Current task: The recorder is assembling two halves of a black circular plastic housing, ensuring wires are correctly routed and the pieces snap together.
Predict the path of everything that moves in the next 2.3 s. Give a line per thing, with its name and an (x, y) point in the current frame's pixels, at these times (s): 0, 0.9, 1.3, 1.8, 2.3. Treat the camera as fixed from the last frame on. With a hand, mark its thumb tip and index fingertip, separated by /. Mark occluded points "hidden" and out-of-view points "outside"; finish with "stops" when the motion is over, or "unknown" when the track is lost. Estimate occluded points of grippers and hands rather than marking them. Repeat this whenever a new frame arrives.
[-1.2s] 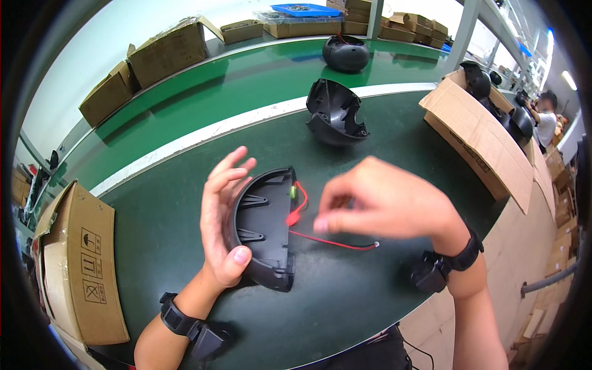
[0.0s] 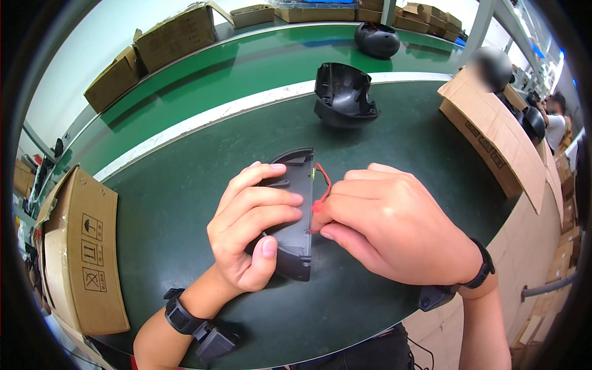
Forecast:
black plastic housing half with flat inner plate: (285, 217) (293, 208) (302, 225) (290, 223) (299, 228)
red and black wire with white connector: hidden (345, 233) (261, 231) (237, 224) (265, 231)
red and black wire with red connector: (327, 188) (318, 186) (362, 172) (306, 196) (290, 187)
left hand: (280, 238)/(294, 210) (313, 244)/(316, 226) (288, 230)/(310, 215) (266, 231)/(288, 216) (287, 230)/(311, 201)
right hand: (336, 231)/(333, 223) (314, 259)/(307, 237) (365, 161)/(366, 133) (320, 192)/(327, 177) (325, 194)/(333, 183)

